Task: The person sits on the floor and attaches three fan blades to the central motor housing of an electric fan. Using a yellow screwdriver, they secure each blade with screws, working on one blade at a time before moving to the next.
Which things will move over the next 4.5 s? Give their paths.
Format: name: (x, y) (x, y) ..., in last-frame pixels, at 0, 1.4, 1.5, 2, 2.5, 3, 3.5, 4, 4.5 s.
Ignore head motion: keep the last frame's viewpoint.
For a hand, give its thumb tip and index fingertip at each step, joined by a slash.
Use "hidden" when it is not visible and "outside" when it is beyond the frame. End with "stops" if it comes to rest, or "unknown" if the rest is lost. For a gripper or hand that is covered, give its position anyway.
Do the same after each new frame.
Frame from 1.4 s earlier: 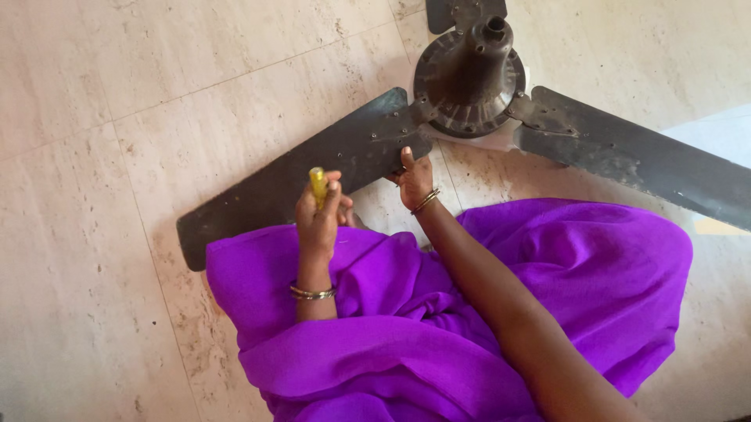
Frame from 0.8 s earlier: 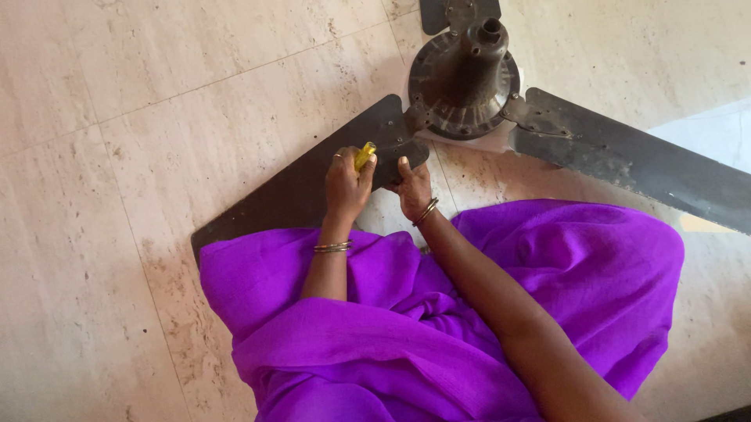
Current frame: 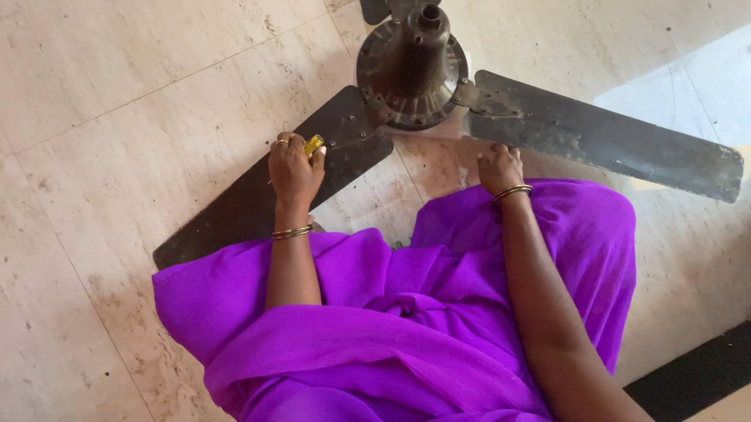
yellow screwdriver: (310, 148) (401, 181) (399, 182) (405, 175) (417, 170) (412, 168) (408, 182) stops
dark metal fan blade: (264, 202) (264, 202) (264, 202) (264, 202) (264, 202) (264, 202) (257, 197) (181, 225) (146, 242)
left hand: (323, 150)/(304, 143) (410, 193)/(399, 171) (414, 190)/(399, 170) (402, 162)/(401, 173) (336, 139)/(298, 108) (366, 192)/(330, 112) (354, 192)/(326, 117) stops
right hand: (478, 156)/(493, 142) (463, 149)/(460, 150) (456, 151)/(452, 155) (407, 185)/(410, 189) (421, 178)/(429, 181) (417, 180)/(430, 167) (425, 178)/(433, 167) (442, 172)/(442, 167) (421, 127)/(418, 119)

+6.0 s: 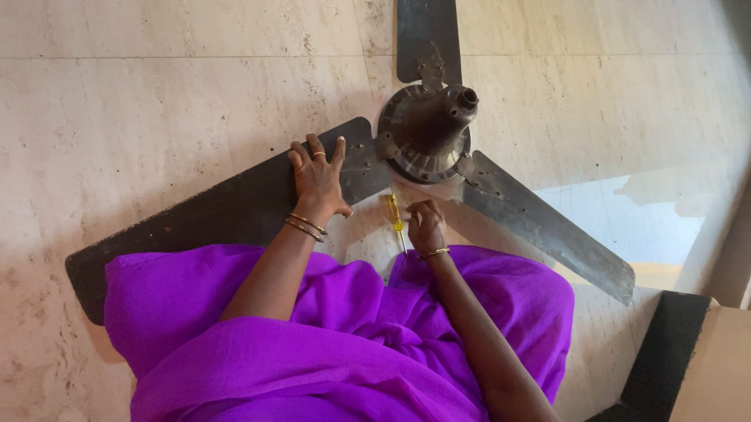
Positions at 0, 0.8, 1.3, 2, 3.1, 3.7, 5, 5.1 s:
dark metal fan blade: (229, 215) (244, 215) (248, 190) (230, 191) (212, 199) (220, 210) (234, 197) (231, 199)
small dark screw: hidden hidden hidden hidden (428, 211) hidden (416, 129) (415, 130)
left hand: (344, 217)/(341, 137) (355, 207)/(337, 134) (345, 193)/(347, 199) (306, 176)/(296, 177) (336, 185)/(324, 181) (344, 195)/(336, 195) (344, 202)/(340, 207) (344, 202)/(339, 207)
right hand: (415, 215)/(409, 211) (377, 174)/(374, 192) (378, 168)/(375, 189) (370, 168)/(372, 191) (418, 205)/(413, 201) (443, 180)/(443, 174) (428, 130)/(423, 122) (425, 127)/(420, 119)

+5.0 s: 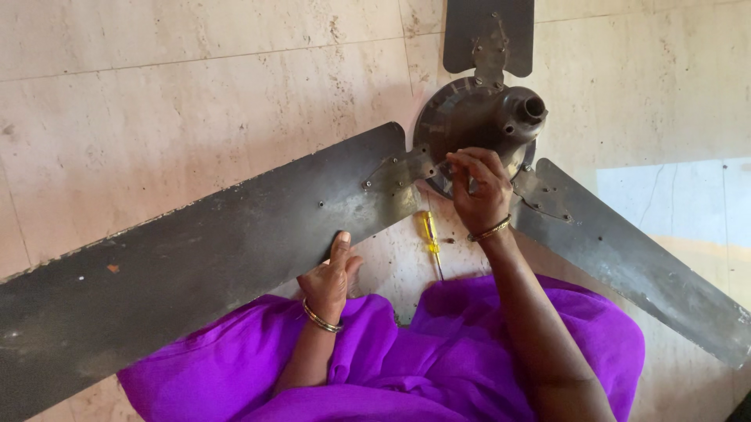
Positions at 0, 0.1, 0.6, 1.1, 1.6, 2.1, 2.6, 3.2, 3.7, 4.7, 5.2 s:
small dark screw: (442, 162) (440, 164) (423, 153) (422, 154) (421, 155) (428, 156) stops
right hand: (459, 163)/(452, 154) (455, 160)/(448, 151) (434, 154)/(429, 146) (430, 153)/(426, 146) (427, 154)/(424, 150) (436, 152)/(433, 148) stops

